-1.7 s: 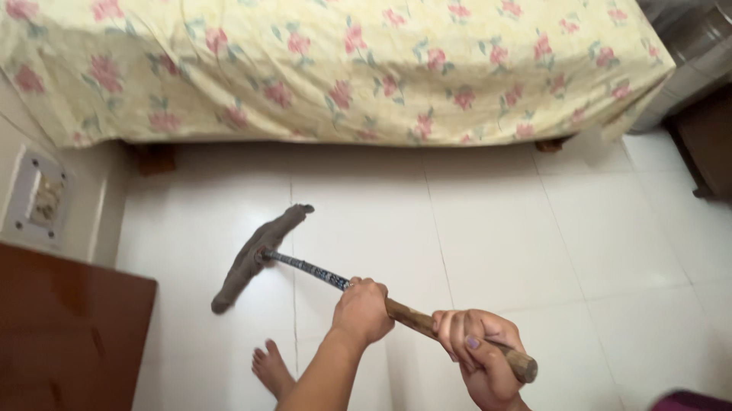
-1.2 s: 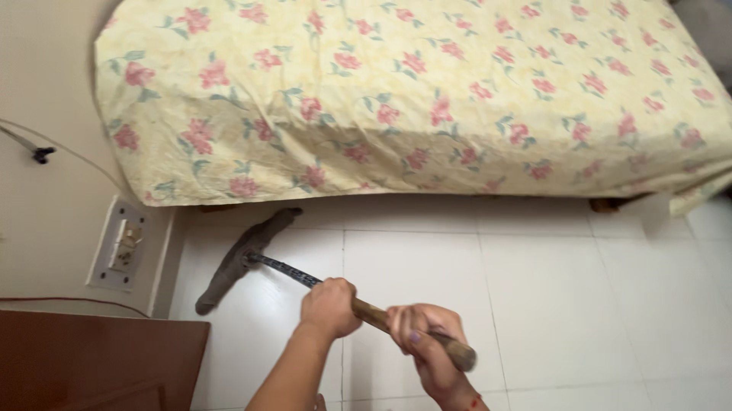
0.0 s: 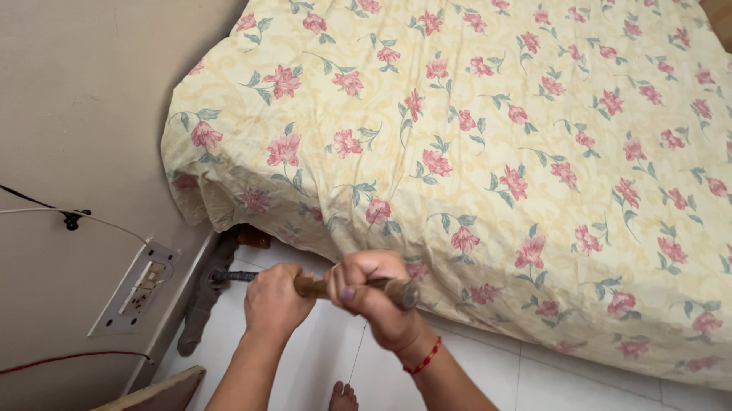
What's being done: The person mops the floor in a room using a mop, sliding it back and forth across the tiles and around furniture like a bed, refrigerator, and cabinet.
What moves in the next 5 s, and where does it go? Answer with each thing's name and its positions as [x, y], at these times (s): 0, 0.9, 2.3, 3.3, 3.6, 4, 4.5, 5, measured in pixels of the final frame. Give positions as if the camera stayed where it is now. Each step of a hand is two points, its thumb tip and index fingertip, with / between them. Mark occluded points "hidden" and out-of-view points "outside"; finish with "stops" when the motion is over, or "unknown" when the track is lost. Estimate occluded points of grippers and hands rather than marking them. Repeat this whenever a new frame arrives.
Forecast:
mop with wooden handle and grey cloth head: [240, 276] [369, 357] outside outside outside outside outside outside
left hand: [312, 277]/[301, 284] [428, 383]/[414, 386] outside outside outside outside outside outside
right hand: [349, 290]/[371, 296] outside outside outside outside outside outside outside

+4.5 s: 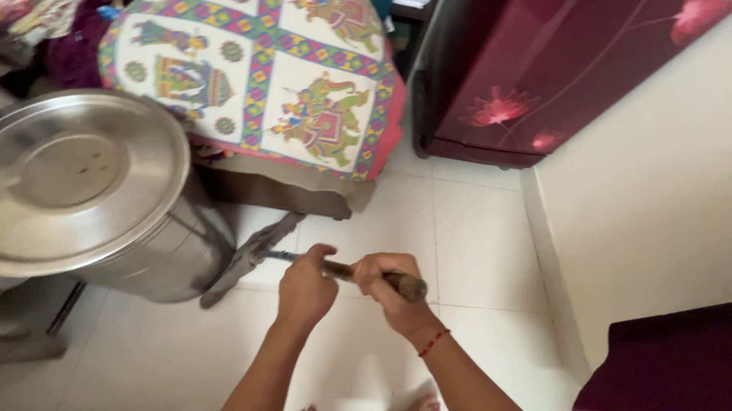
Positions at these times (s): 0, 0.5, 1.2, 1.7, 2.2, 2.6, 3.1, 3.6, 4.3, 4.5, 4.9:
mop with wooden handle and grey cloth head: [286, 257] [428, 273] [481, 198] [489, 165] [571, 195] [612, 240] [491, 255] [367, 300] [635, 405] outside outside
left hand: [324, 268]/[334, 249] [476, 301]/[474, 298] [500, 272]/[499, 265] [503, 229]/[503, 224] [598, 254]/[596, 247] [692, 305]/[670, 299] [527, 312]/[522, 306] [403, 332]/[391, 328] outside outside outside
right hand: [366, 280]/[381, 292] [537, 294]/[525, 300] [560, 270]/[568, 285] [563, 210]/[576, 222] [680, 247]/[688, 261] outside [602, 313]/[622, 326] [462, 388]/[484, 385] outside outside outside

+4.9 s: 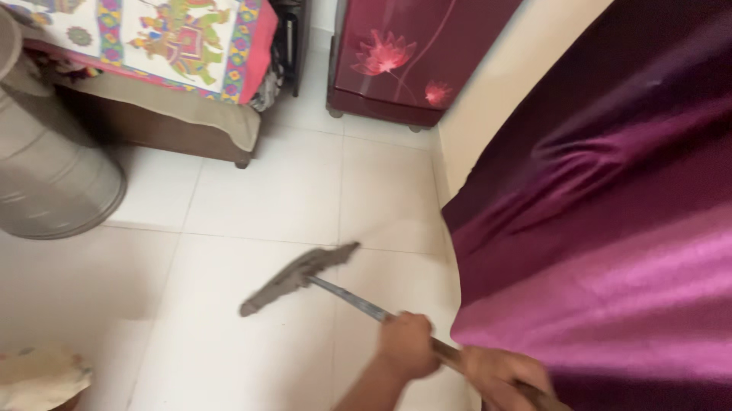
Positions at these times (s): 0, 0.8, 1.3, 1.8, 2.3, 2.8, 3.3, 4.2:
mop with wooden handle and grey cloth head: [360, 304] [222, 368] outside outside outside outside outside hidden
left hand: [434, 357]/[423, 347] [307, 392]/[294, 385] outside outside outside outside outside outside
right hand: [472, 370]/[475, 377] outside outside outside outside outside outside unknown

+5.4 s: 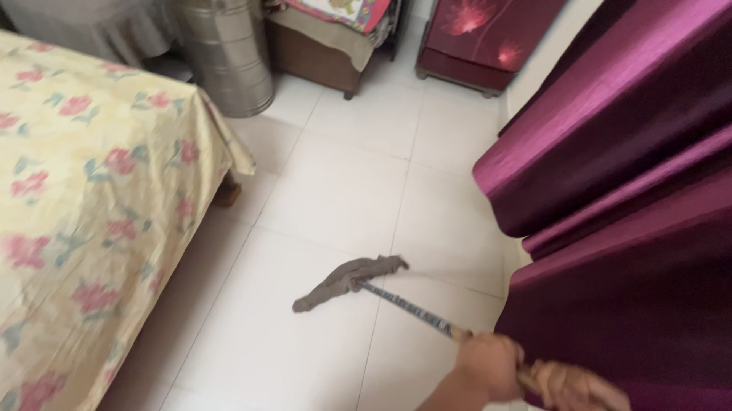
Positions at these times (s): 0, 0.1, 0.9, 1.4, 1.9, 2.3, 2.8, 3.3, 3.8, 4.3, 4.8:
mop with wooden handle and grey cloth head: [415, 311] [419, 307] [353, 136] [334, 74] [345, 26] outside [409, 54] [442, 36] [451, 22] [478, 71] [501, 58]
left hand: [521, 383]/[518, 367] [506, 390]/[503, 381] [406, 145]/[401, 154] [363, 75]/[355, 81] [374, 26]/[367, 32] outside [435, 84]/[436, 84] [431, 74]/[437, 74] [449, 56]/[453, 52] [476, 106]/[484, 106] [493, 97]/[499, 92]
right hand: [573, 382]/[568, 404] [557, 369]/[554, 391] [388, 190]/[386, 186] [375, 115]/[346, 108] [377, 62]/[351, 53] [366, 7]/[362, 11] [450, 62]/[449, 64] [442, 50]/[443, 52] [452, 34]/[455, 36] [500, 74]/[491, 84] [511, 68]/[506, 76]

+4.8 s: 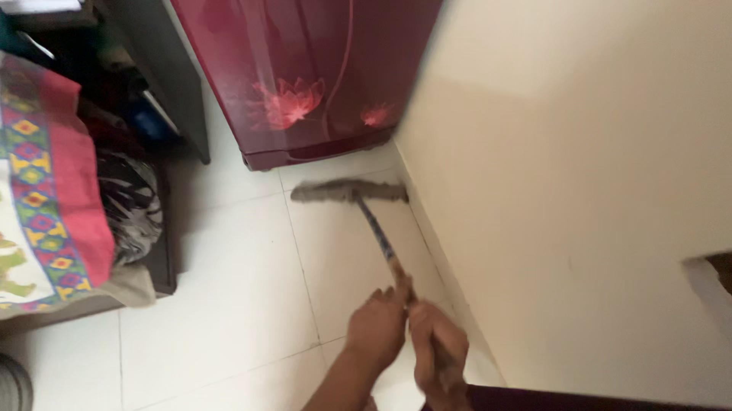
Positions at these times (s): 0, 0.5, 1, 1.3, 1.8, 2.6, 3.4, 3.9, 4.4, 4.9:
mop with wooden handle and grey cloth head: [379, 234] [373, 194] outside outside outside outside outside outside outside hidden
left hand: [404, 317]/[407, 289] [351, 323]/[351, 318] outside outside outside outside outside outside outside outside
right hand: [420, 316]/[418, 337] [395, 235]/[394, 244] outside outside outside outside outside outside unknown

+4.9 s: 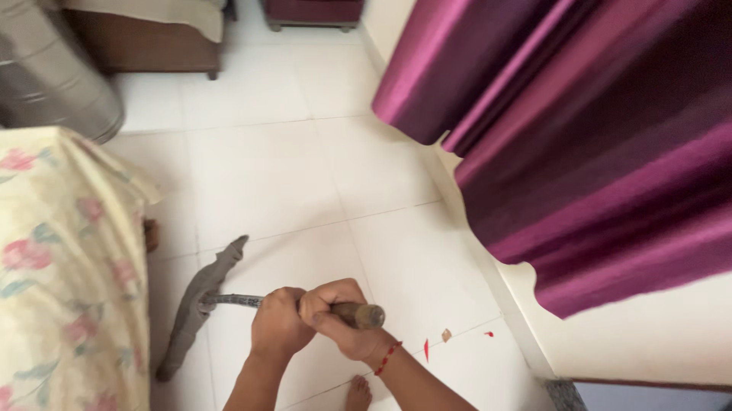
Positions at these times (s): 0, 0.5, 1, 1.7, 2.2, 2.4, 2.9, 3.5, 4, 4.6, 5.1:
mop with wooden handle and grey cloth head: [240, 300] [217, 335] [430, 324] [358, 199] [300, 109] [294, 77] outside outside outside outside outside
left hand: [319, 308]/[308, 310] [286, 331]/[276, 323] [495, 341]/[496, 344] [404, 223]/[403, 217] [350, 124]/[338, 122] [336, 82]/[325, 80] outside outside outside [309, 0]/outside [341, 23]/[344, 24]
right hand: [312, 316]/[336, 323] [284, 355]/[300, 363] [544, 349]/[548, 372] [401, 260]/[405, 268] [318, 167]/[316, 163] [310, 142]/[308, 138] outside outside outside outside outside

